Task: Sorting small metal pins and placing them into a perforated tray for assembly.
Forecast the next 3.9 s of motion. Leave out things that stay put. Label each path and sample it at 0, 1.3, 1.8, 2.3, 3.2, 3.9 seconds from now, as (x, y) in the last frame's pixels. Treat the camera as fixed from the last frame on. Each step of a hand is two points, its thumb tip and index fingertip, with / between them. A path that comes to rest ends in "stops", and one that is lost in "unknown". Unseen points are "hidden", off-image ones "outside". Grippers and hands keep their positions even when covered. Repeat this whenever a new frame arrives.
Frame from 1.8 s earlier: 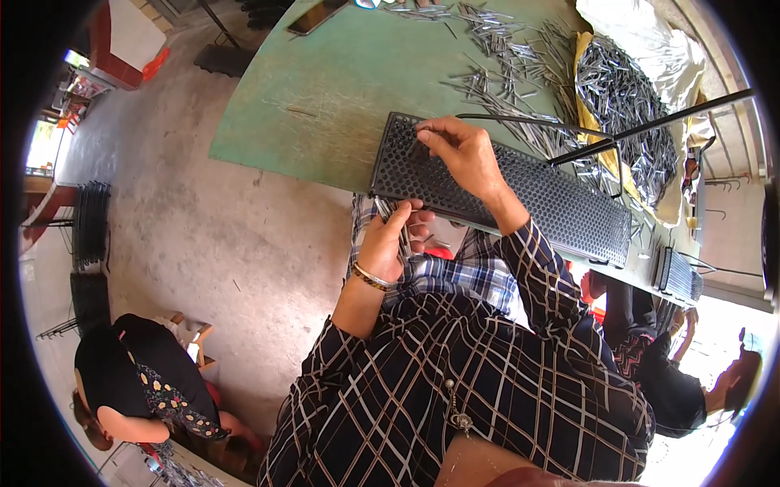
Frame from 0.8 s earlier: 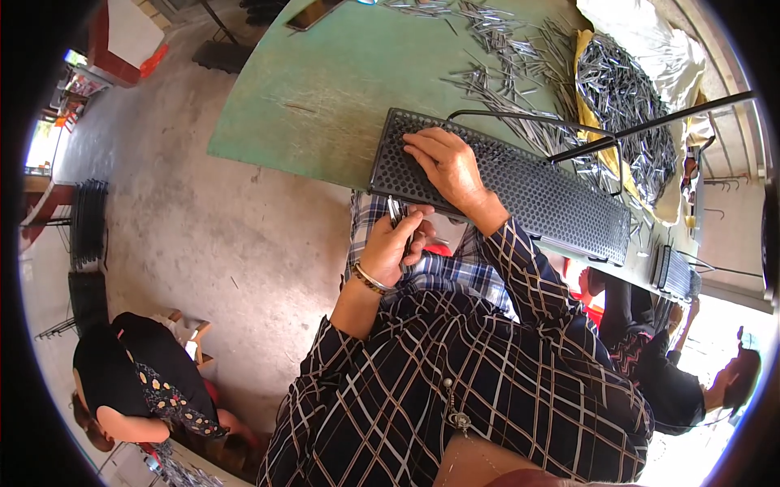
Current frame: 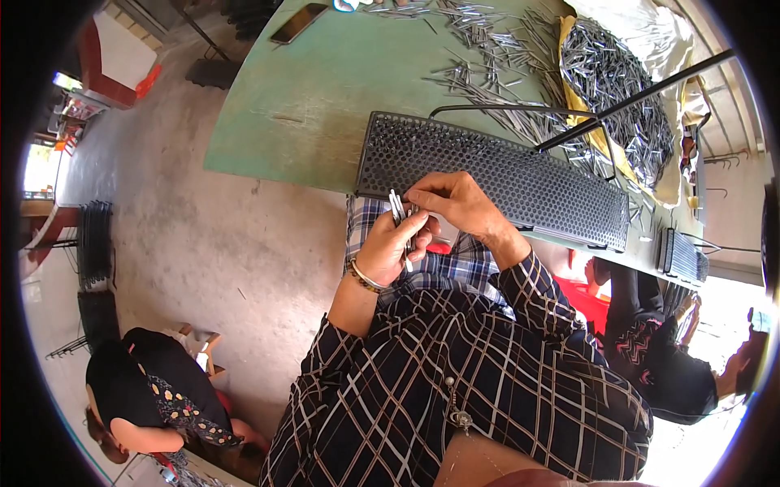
small bundle of metal pins: (400, 219) (410, 232) (405, 223) (418, 206) (434, 227) (431, 222)
single metal pin: hidden hidden hidden (444, 190) (426, 128) hidden
left hand: (421, 212)/(429, 217) (423, 224)/(437, 217) (421, 216)/(431, 223) (438, 202)/(448, 204) (450, 225)/(461, 227) (452, 218)/(461, 224)
right hand: (415, 199)/(411, 201) (409, 156)/(410, 145) (419, 198)/(415, 200) (449, 181)/(439, 176) (433, 133)/(433, 122) (434, 187)/(434, 185)

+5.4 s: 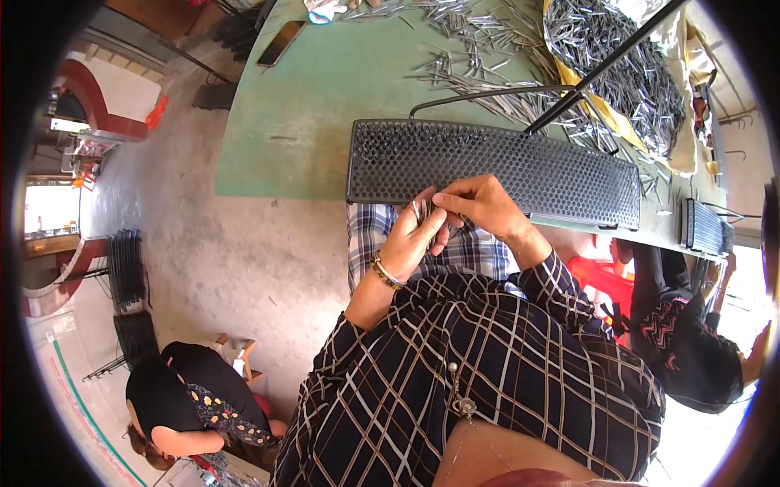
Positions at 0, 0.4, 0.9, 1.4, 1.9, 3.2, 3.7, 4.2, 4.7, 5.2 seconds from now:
small bundle of metal pins: (422, 214) (417, 226) (424, 232) (426, 227) (428, 227) (433, 221) (428, 230) (435, 233) (436, 231) (440, 226)
single metal pin: (431, 207) (428, 155) (420, 140) (411, 132) hidden hidden hidden hidden hidden hidden
single metal pin: hidden hidden hidden hidden hidden (435, 196) (438, 139) hidden hidden hidden
left hand: (440, 209)/(447, 194) (425, 208)/(438, 204) (436, 222)/(446, 215) (434, 226)/(448, 214) (435, 226)/(449, 215) (437, 212)/(451, 206) (433, 214)/(448, 211) (444, 227)/(454, 214) (445, 224)/(458, 215) (445, 214)/(457, 213)
right hand: (438, 200)/(437, 206) (435, 138)/(434, 136) (425, 132)/(426, 124) (424, 137)/(419, 128) (423, 138)/(417, 128) (438, 177)/(436, 183) (441, 135)/(447, 128) (434, 150)/(437, 140) (446, 150)/(450, 143) (450, 194)/(449, 195)

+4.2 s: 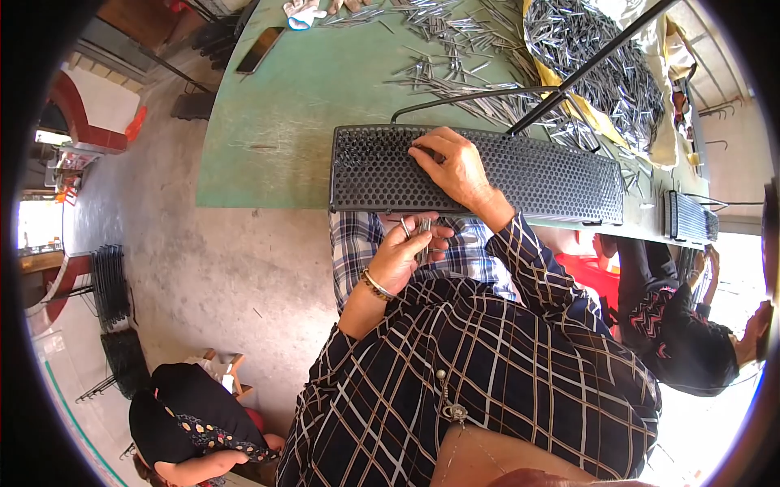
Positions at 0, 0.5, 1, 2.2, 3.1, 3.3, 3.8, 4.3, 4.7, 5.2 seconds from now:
small bundle of metal pins: (420, 237) (421, 236) (425, 230) (425, 218) (422, 211) (421, 216) (424, 221) (423, 227) (422, 226) (413, 224)
single metal pin: hidden hidden (429, 209) (436, 199) (444, 199) (442, 198) (445, 163) (431, 140) hidden hidden
left hand: (429, 231)/(438, 217) (430, 228)/(442, 218) (430, 218)/(442, 216) (418, 202)/(431, 201) (426, 211)/(437, 207) (421, 211)/(436, 207) (427, 215)/(441, 212) (423, 218)/(436, 217) (422, 216)/(436, 215) (411, 213)/(430, 210)
right hand: (416, 154)/(420, 143) (429, 154)/(433, 146) (434, 198)/(433, 198) (438, 175)/(433, 176) (457, 235)/(445, 218) (452, 233)/(441, 219) (447, 172)/(448, 158) (435, 143)/(440, 132) (433, 159)/(437, 148) (422, 188)/(421, 187)

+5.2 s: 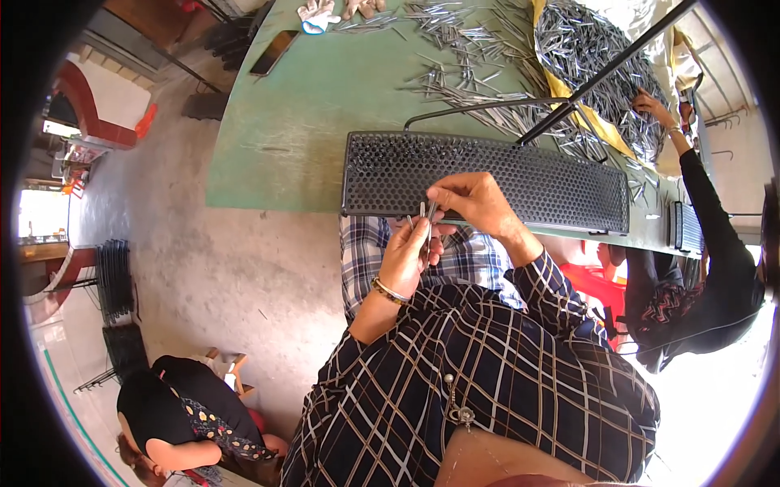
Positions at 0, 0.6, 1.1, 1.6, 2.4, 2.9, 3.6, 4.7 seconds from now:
single metal pin: (431, 212) (400, 149) hidden hidden hidden hidden hidden hidden
left hand: (422, 218)/(440, 216) (419, 225)/(434, 222) (421, 226)/(438, 222) (424, 227)/(441, 225) (423, 226)/(441, 221) (411, 219)/(428, 214) (410, 231)/(431, 218) (412, 238)/(421, 214)
right hand: (433, 194)/(432, 193) (405, 149)/(408, 138) (402, 159)/(403, 148) (398, 159)/(400, 149) (404, 158)/(406, 148) (408, 193)/(410, 188) (387, 163)/(386, 151) (403, 151)/(402, 137)

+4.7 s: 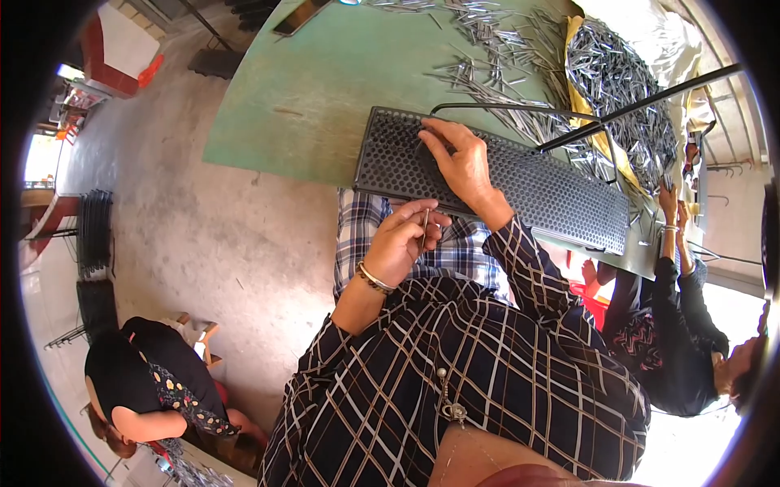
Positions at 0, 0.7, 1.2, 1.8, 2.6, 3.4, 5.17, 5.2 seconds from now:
small bundle of metal pins: (424, 228) (408, 219) hidden hidden hidden hidden hidden hidden
large handful of metal pins: hidden hidden hidden hidden hidden hidden (637, 86) (625, 75)
left hand: (422, 225)/(434, 202) (405, 212)/(409, 185) (392, 197)/(399, 179) (345, 146)/(345, 136) (468, 40)/(462, 38) (565, 75)/(559, 77) (598, 75)/(586, 77) (597, 71)/(584, 75)
right hand: (427, 136)/(428, 122) (424, 161)/(420, 147) (436, 194)/(430, 176) (425, 159)/(422, 144) (626, 197)/(628, 191) (620, 124)/(628, 138) (627, 94)/(625, 95) (618, 88)/(616, 91)

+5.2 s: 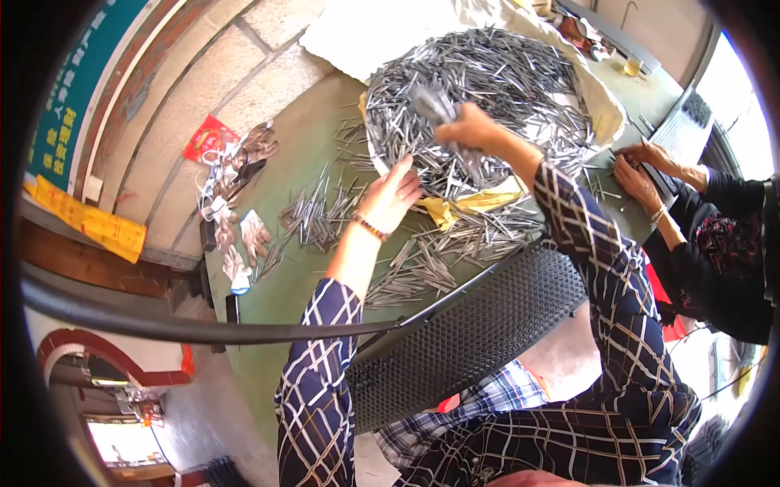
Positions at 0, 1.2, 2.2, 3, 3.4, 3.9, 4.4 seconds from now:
large handful of metal pins: (433, 107) (366, 210) (374, 156) (358, 171) (339, 180) (314, 221) (337, 277)
left hand: (406, 158)/(411, 163) (351, 189)/(377, 188) (377, 140)/(371, 139) (326, 161)/(333, 158) (312, 168)/(318, 167) (300, 207)/(310, 204) (328, 253)/(344, 251)
right hand: (441, 133)/(448, 130) (368, 220)/(378, 211) (392, 148)/(376, 148) (384, 149)/(373, 162) (361, 170)/(359, 185) (379, 174)/(376, 181) (322, 252)/(340, 256)

